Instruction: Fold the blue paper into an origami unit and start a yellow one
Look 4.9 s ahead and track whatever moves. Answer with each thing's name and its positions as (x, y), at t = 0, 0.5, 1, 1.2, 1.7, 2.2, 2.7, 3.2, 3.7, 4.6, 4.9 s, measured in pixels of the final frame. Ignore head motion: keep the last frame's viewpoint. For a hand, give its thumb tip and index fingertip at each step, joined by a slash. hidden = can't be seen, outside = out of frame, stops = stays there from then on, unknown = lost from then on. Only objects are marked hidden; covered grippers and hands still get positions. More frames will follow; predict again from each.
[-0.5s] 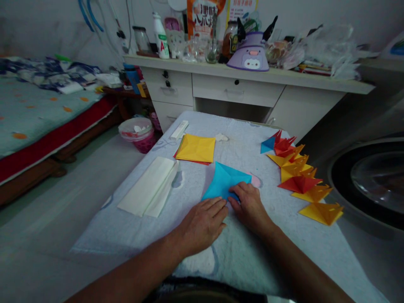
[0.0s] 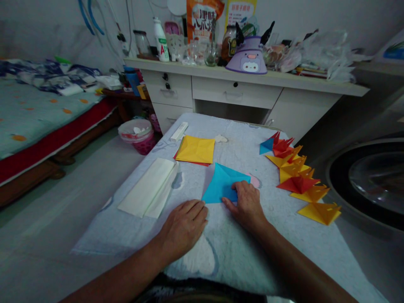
blue origami paper sheet: (225, 184) (226, 184) (226, 184) (227, 184) (227, 184) (227, 185) (227, 181) (233, 177) (235, 173) (226, 186) (225, 185)
left hand: (206, 219)/(209, 214) (214, 224)/(220, 202) (212, 223)/(215, 204) (210, 221)/(212, 203) (205, 221)/(207, 204) (205, 216)/(210, 203) (233, 198)/(238, 185) (225, 200)/(235, 201) (216, 194)/(218, 197) (206, 203)/(207, 205) (205, 200)/(205, 203)
right hand: (224, 198)/(232, 189) (230, 195)/(239, 180) (233, 194)/(247, 172) (239, 194)/(251, 171) (247, 193)/(254, 170) (244, 192)/(244, 192) (242, 196)/(245, 196) (250, 192)/(246, 184) (255, 192)/(249, 185) (235, 198)/(237, 200) (235, 196)/(241, 199)

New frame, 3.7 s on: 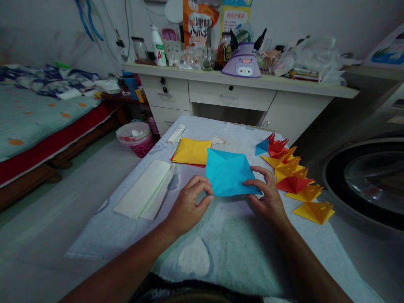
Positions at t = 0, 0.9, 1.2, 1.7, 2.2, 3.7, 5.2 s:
blue origami paper sheet: (230, 174) (222, 187) stops
left hand: (210, 195)/(213, 198) (202, 204)/(203, 207) (201, 201)/(201, 204) (201, 202)/(203, 198) (219, 216)/(225, 210) (192, 219)/(196, 213) (197, 206)/(198, 203)
right hand: (250, 192)/(244, 185) (231, 198)/(233, 201) (231, 197)/(237, 200) (232, 197)/(237, 199) (234, 196)/(236, 185) (210, 229)/(206, 207) (232, 195)/(234, 185)

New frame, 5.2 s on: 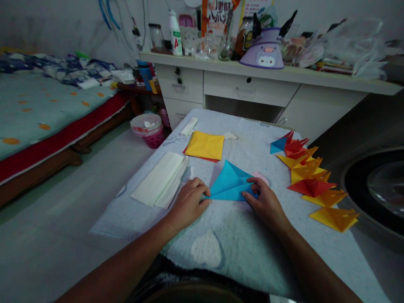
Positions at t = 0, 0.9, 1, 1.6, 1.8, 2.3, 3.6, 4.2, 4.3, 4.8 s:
left hand: (209, 200)/(210, 197) (208, 197)/(209, 198) (208, 197)/(209, 198) (206, 196)/(209, 198) (205, 196)/(209, 196) (218, 223)/(220, 199) (207, 225)/(211, 198) (203, 209)/(208, 194) (208, 207)/(214, 195) (237, 200)/(242, 190)

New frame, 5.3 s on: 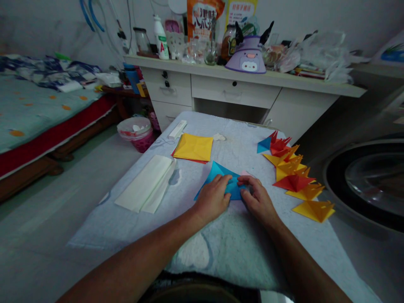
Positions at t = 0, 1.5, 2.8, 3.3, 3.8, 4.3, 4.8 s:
blue origami paper sheet: (223, 179) (226, 182) (223, 186) stops
left hand: (228, 194)/(234, 178) (223, 203)/(231, 181) (204, 204)/(206, 205) (204, 203)/(206, 205) (205, 200)/(204, 203) (204, 197)/(202, 200) (204, 198)/(207, 196)
right hand: (242, 190)/(239, 179) (252, 189)/(246, 173) (234, 207)/(233, 203) (234, 207)/(233, 206) (235, 200)/(240, 203) (235, 195)/(239, 200) (235, 198)/(239, 199)

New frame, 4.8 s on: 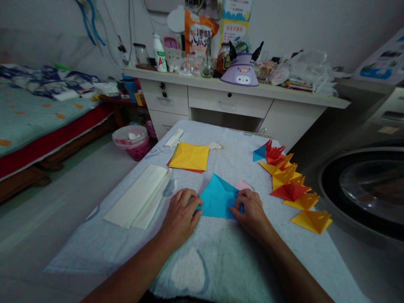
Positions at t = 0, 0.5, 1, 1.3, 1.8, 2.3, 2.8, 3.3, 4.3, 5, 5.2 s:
blue origami paper sheet: (218, 199) (219, 196) (221, 198) (222, 198) (221, 198) (220, 199) (222, 197) (225, 186) (221, 191) (216, 202) (216, 205)
left hand: (200, 210)/(203, 207) (211, 222)/(221, 215) (205, 220)/(213, 219) (193, 222)/(201, 220) (188, 220)/(194, 221) (185, 218)/(192, 208) (203, 205)/(210, 202) (205, 193)/(212, 173) (198, 190)/(207, 180) (199, 204)/(212, 192) (200, 215)/(217, 202)
right hand: (232, 209)/(236, 210) (228, 207)/(234, 194) (227, 213)/(240, 186) (238, 216)/(247, 182) (243, 216)/(248, 183) (251, 189)/(248, 187) (238, 215)/(232, 222) (254, 187)/(260, 175) (243, 198)/(239, 187) (236, 212)/(222, 197) (235, 216)/(219, 201)

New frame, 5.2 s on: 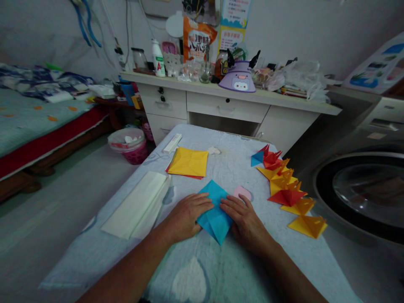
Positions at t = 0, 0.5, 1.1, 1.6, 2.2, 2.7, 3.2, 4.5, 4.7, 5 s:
blue origami paper sheet: (215, 211) (218, 209) (216, 199) (216, 200) (220, 214) (218, 205) (216, 201) stops
left hand: (200, 222)/(217, 209) (196, 220)/(207, 218) (203, 202)/(206, 191) (202, 203)/(206, 191) (200, 223)/(205, 219) (202, 218)/(205, 216) (200, 204)/(205, 195) (179, 211)/(194, 209) (177, 213)/(192, 210) (175, 214)/(192, 210)
right hand: (234, 222)/(218, 208) (233, 221)/(223, 211) (233, 205)/(236, 199) (238, 209)/(237, 208) (249, 211)/(241, 210) (241, 214)/(239, 215) (236, 205)/(238, 207) (232, 225)/(225, 217) (238, 222)/(232, 218) (243, 219)/(238, 219)

